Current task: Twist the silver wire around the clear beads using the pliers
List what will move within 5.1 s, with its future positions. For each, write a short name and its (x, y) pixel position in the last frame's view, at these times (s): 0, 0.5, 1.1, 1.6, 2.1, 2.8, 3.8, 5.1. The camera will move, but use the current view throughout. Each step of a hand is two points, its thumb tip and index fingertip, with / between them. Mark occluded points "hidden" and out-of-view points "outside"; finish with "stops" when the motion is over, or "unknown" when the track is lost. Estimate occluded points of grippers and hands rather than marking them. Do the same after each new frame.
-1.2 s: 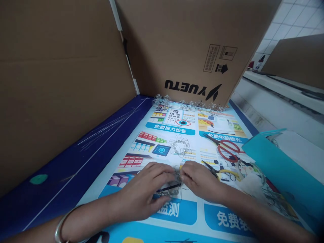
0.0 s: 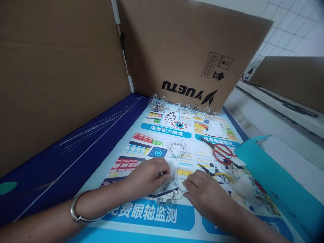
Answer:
left hand: (168, 174)/(168, 178) (167, 175)/(169, 179) (166, 172)/(168, 178) (161, 170)/(163, 175) (162, 171)/(163, 176) (163, 176)/(168, 178) (165, 178)/(172, 179) (167, 183)/(169, 181)
right hand: (187, 194)/(184, 188) (188, 190)/(184, 187) (191, 185)/(185, 185) (187, 181)/(182, 184) (185, 182)/(183, 184) (185, 183)/(182, 181) (182, 184)/(182, 185) (182, 177)/(176, 175)

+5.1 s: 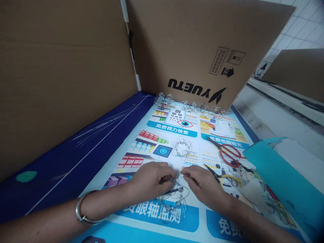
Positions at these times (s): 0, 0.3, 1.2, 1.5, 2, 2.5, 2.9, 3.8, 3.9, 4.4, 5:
left hand: (171, 182)/(173, 181) (171, 182)/(175, 182) (175, 180)/(180, 178) (177, 179)/(180, 183) (174, 176)/(173, 180) (174, 179)/(180, 179) (170, 177)/(175, 178) (168, 184)/(170, 188) (168, 183)/(170, 187) (170, 177)/(175, 179) (171, 178)/(177, 180)
right hand: (187, 177)/(180, 174) (188, 178)/(180, 177) (182, 179)/(183, 179) (182, 181)/(185, 177) (181, 182)/(182, 182) (185, 174)/(184, 178) (185, 176)/(186, 181) (183, 178)/(186, 182) (183, 177)/(186, 182) (185, 178)/(186, 181) (184, 180)/(181, 181)

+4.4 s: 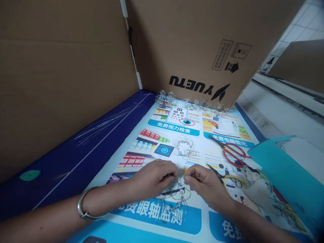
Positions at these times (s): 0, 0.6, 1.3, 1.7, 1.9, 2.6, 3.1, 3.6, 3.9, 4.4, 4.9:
silver wire piece with clear beads: (177, 196) (176, 197) (175, 199) (172, 202) (173, 204) (174, 205) (171, 206) (167, 207) (167, 207) (168, 208) (168, 210)
left hand: (171, 177)/(177, 179) (172, 178)/(179, 181) (176, 178)/(178, 180) (167, 184)/(175, 187) (165, 186)/(173, 188) (160, 190)/(167, 189) (161, 191)/(169, 189) (161, 186)/(163, 189) (161, 185)/(163, 190) (164, 186)/(162, 194) (165, 189)/(164, 193)
right hand: (187, 178)/(188, 182) (186, 180)/(182, 181) (188, 181)/(183, 181) (188, 181)/(185, 184) (187, 182)/(184, 184) (187, 183)/(185, 186) (185, 187)/(183, 191) (182, 193)/(181, 197) (181, 192)/(181, 196) stops

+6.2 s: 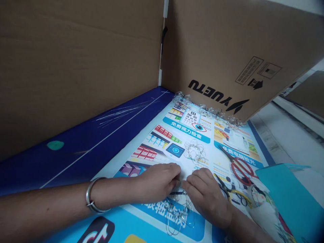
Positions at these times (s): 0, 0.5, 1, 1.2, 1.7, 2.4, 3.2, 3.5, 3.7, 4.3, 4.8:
silver wire piece with clear beads: (177, 206) (176, 206) (177, 205) (176, 205) (178, 205) (177, 206) (178, 198) (178, 200) (178, 198) (179, 202) (178, 205)
yellow-handled pliers: (226, 190) (226, 190) (226, 190) (226, 190) (226, 190) (226, 190) (226, 189) (199, 192) (196, 189) (193, 189) (193, 190)
right hand: (188, 189)/(182, 187) (187, 188)/(181, 187) (187, 187)/(181, 187) (187, 184)/(183, 187) (187, 180)/(184, 183) (195, 183)/(193, 180) (228, 198)/(225, 187) (204, 196)/(202, 193) (206, 191)/(199, 186) (201, 195)/(199, 198) (199, 198)/(199, 200)

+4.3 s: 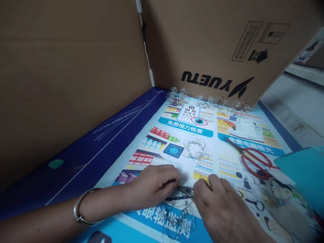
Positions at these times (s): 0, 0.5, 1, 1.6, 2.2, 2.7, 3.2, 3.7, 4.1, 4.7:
silver wire piece with clear beads: (178, 210) (178, 213) (178, 217) (177, 209) (178, 209) (178, 211) stops
yellow-handled pliers: (193, 193) (195, 193) (194, 194) (194, 192) (195, 191) (197, 193) (201, 199) (199, 192) stops
left hand: (172, 182)/(175, 187) (174, 184)/(175, 189) (178, 191)/(177, 194) (178, 182)/(178, 187) (178, 180)/(177, 186) (180, 179)/(178, 185) (179, 181)/(176, 185) stops
right hand: (203, 200)/(202, 203) (203, 202)/(202, 205) (200, 205)/(202, 205) (200, 203)/(200, 201) (206, 202)/(202, 201) (210, 200)/(204, 202) (203, 204)/(205, 203) (199, 197)/(201, 195) stops

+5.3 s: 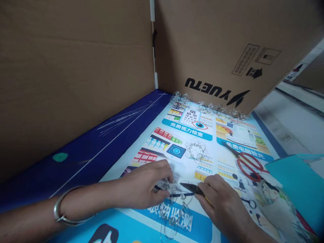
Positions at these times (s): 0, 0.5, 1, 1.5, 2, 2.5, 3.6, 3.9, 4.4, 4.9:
silver wire piece with clear beads: (175, 206) (173, 212) (173, 214) (172, 215) (175, 213) (176, 209) (172, 204) stops
yellow-handled pliers: (196, 189) (193, 197) (192, 197) (191, 197) (191, 198) (192, 196) (190, 196) (190, 196) (191, 196) (192, 189)
left hand: (167, 192)/(173, 183) (165, 199)/(176, 186) (168, 188)/(172, 190) (169, 189)/(171, 194) (174, 186)/(171, 191) (168, 185)/(175, 185) (163, 189)/(167, 191) (170, 186)/(171, 193) (170, 185)/(175, 190) (173, 181)/(173, 185)
right hand: (199, 194)/(198, 192) (196, 201)/(194, 197) (194, 202)/(194, 200) (192, 203)/(194, 201) (193, 203)/(194, 203) (197, 201)/(196, 201) (201, 204)/(195, 202) (201, 203)/(195, 201) (198, 202)/(194, 199) (194, 194)/(192, 186)

